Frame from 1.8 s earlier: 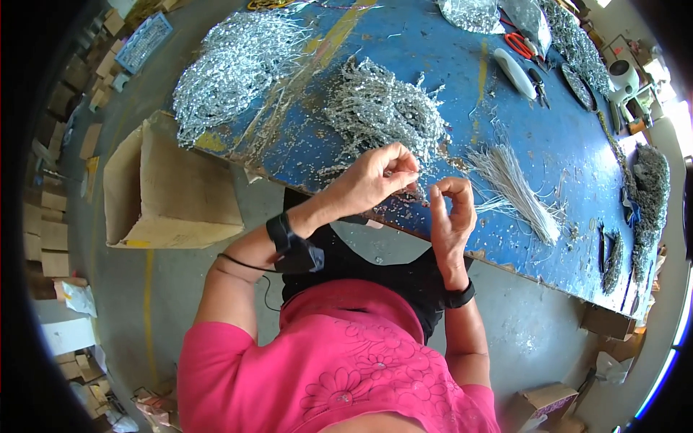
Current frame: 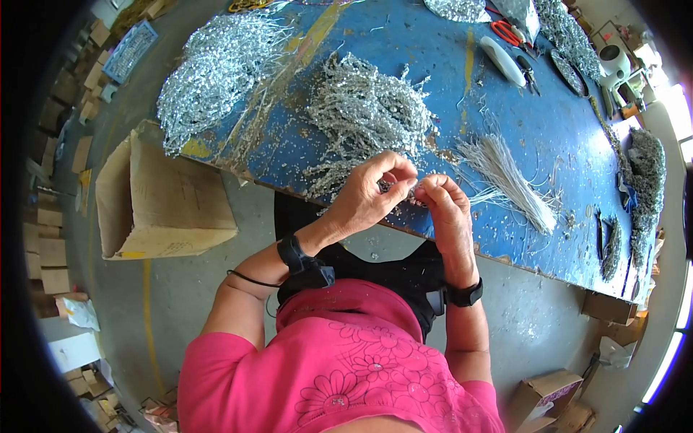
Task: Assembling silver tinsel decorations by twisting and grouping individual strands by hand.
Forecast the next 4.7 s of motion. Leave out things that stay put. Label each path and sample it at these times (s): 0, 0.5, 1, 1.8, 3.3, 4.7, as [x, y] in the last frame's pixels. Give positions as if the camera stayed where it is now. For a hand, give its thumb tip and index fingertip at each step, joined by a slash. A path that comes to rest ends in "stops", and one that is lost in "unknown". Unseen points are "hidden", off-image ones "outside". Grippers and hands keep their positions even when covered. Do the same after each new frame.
silver tinsel bunch: [409, 193] [411, 191] [415, 189] [407, 179] [404, 185] [401, 186]
left hand: [411, 180]/[413, 173] [408, 179]/[412, 175] [411, 181]/[416, 174] [405, 173]/[404, 166] [400, 172]/[401, 172] [397, 173]/[399, 170]
right hand: [430, 182]/[424, 185] [427, 181]/[420, 183] [429, 178]/[420, 173] [422, 182]/[418, 180] [417, 189]/[421, 182] [418, 192]/[415, 193]

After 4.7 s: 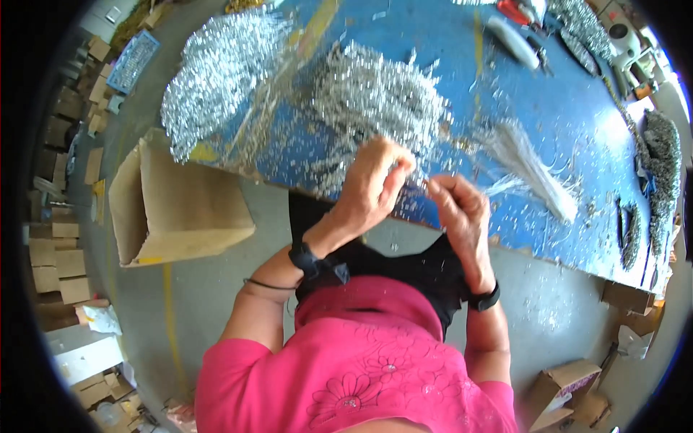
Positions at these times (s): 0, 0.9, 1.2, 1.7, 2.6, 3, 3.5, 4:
silver tinsel bunch: [415, 181] [412, 215] [350, 156] [178, 113] hidden hidden hidden hidden
silver tinsel bunch: hidden hidden hidden hidden hidden hidden [376, 91] [255, 70]
left hand: [410, 167]/[411, 164] [414, 222]/[425, 190] [336, 136]/[369, 131] [142, 82]/[156, 64] [214, 63]/[211, 53] [401, 142]/[412, 128] [371, 75]/[371, 65] [215, 43]/[220, 22]
right hand: [432, 186]/[430, 187] [447, 225]/[438, 218] [400, 187]/[399, 153] [391, 192]/[395, 157] [392, 208]/[394, 183] [421, 225]/[424, 212] [414, 222]/[418, 209] [428, 225]/[434, 212]

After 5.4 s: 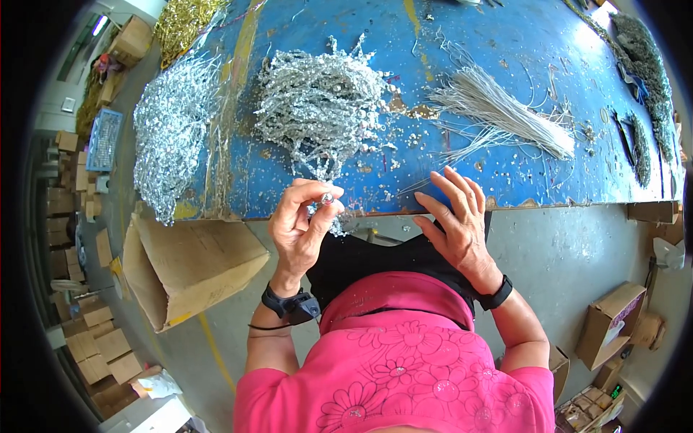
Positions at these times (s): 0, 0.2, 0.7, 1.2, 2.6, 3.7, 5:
silver tinsel bunch: [329, 211] [334, 211] [351, 201] [357, 200] [376, 206] [365, 208] [376, 198]
thin silver string: hidden hidden hidden [404, 199] [389, 194] [389, 188] [382, 185]
left hand: [333, 205]/[327, 189] [340, 206]/[333, 188] [352, 200]/[350, 183] [359, 196]/[359, 181] [388, 204]/[384, 197] [361, 194]/[365, 181] [375, 194]/[376, 185]
right hand: [419, 220]/[420, 192] [416, 215]/[416, 187] [422, 217]/[420, 201] [424, 216]/[423, 208] [397, 198]/[397, 192] [400, 188]/[400, 179] [387, 193]/[389, 186]

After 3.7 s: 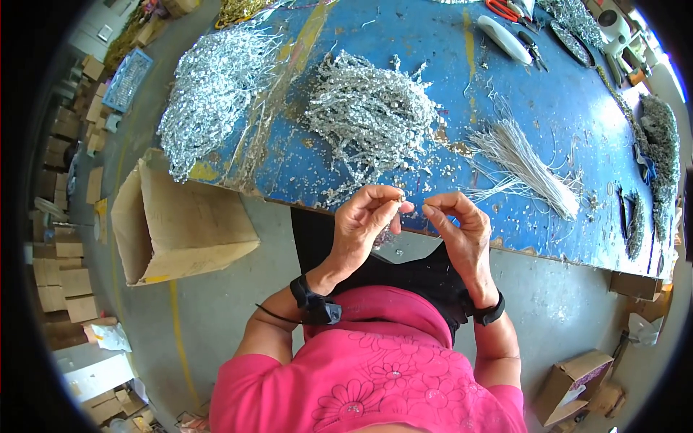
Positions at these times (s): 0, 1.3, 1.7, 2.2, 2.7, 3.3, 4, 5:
silver tinsel bunch: [392, 220] [403, 213] [421, 209] [411, 157] [407, 157] [442, 200] [443, 216] [420, 190]
thin silver string: [418, 207] [412, 203] [426, 205] [431, 183] [437, 172] [450, 197] [464, 206] [436, 175]
left hand: [392, 206]/[399, 195] [404, 209]/[407, 201] [416, 211]/[421, 201] [412, 153]/[415, 143] [410, 147]/[412, 136] [440, 210]/[445, 204] [444, 227]/[449, 220] [430, 176]/[431, 170]
right hand: [428, 210]/[429, 202] [414, 211]/[417, 206] [410, 227]/[414, 224] [438, 206]/[427, 205] [457, 197]/[451, 195] [456, 196]/[456, 188] [498, 193]/[496, 194] [435, 187]/[442, 183]

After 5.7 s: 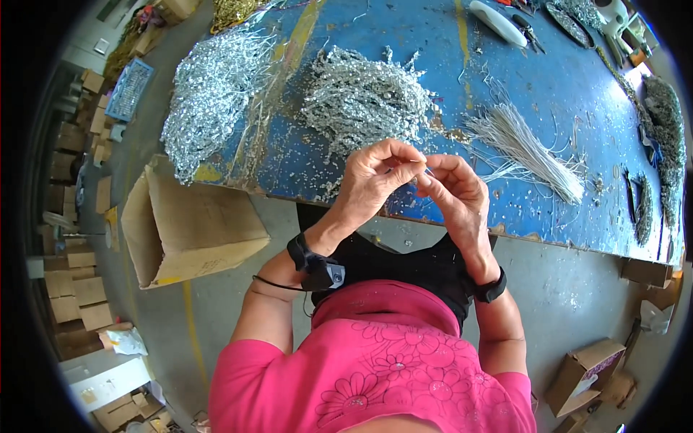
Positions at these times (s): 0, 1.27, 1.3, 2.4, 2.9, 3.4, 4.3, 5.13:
silver tinsel bunch: [416, 179] [415, 183] [416, 182] [416, 182] [412, 183] [406, 196] [411, 187] [406, 179]
thin silver string: [427, 168] [421, 174] [421, 174] [422, 179] [417, 176] [414, 187] [413, 181] [411, 179]
left hand: [418, 167]/[420, 162] [413, 178]/[413, 172] [413, 177]/[413, 171] [407, 181]/[411, 171] [407, 184]/[408, 174] [400, 189]/[402, 186] [402, 182]/[402, 177] [394, 174]/[399, 169]
right hand: [421, 180]/[425, 166] [426, 182]/[424, 181] [426, 181]/[423, 181] [427, 187]/[429, 185] [424, 184]/[424, 181] [419, 194]/[417, 189] [416, 195]/[417, 179] [423, 188]/[425, 180]

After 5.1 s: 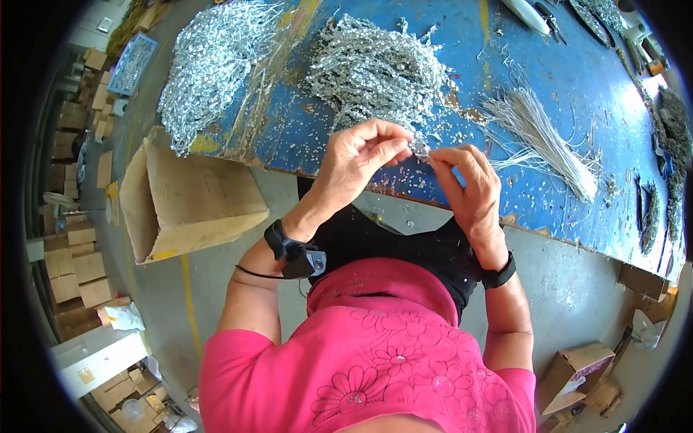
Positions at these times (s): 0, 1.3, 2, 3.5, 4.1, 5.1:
silver tinsel bunch: [418, 152] [415, 150] [415, 161] [422, 171] [422, 183] [438, 175]
thin silver string: [423, 153] [420, 154] [422, 154] [430, 160] [434, 169] [449, 158]
left hand: [406, 146]/[410, 141] [413, 137]/[417, 133] [410, 156]/[419, 151] [422, 157]/[425, 161] [421, 159]/[430, 171] [442, 164]/[445, 160]
right hand: [435, 164]/[439, 154] [430, 174]/[432, 164] [426, 166]/[431, 156] [435, 173]/[435, 161] [438, 177]/[434, 170] [453, 163]/[456, 162]

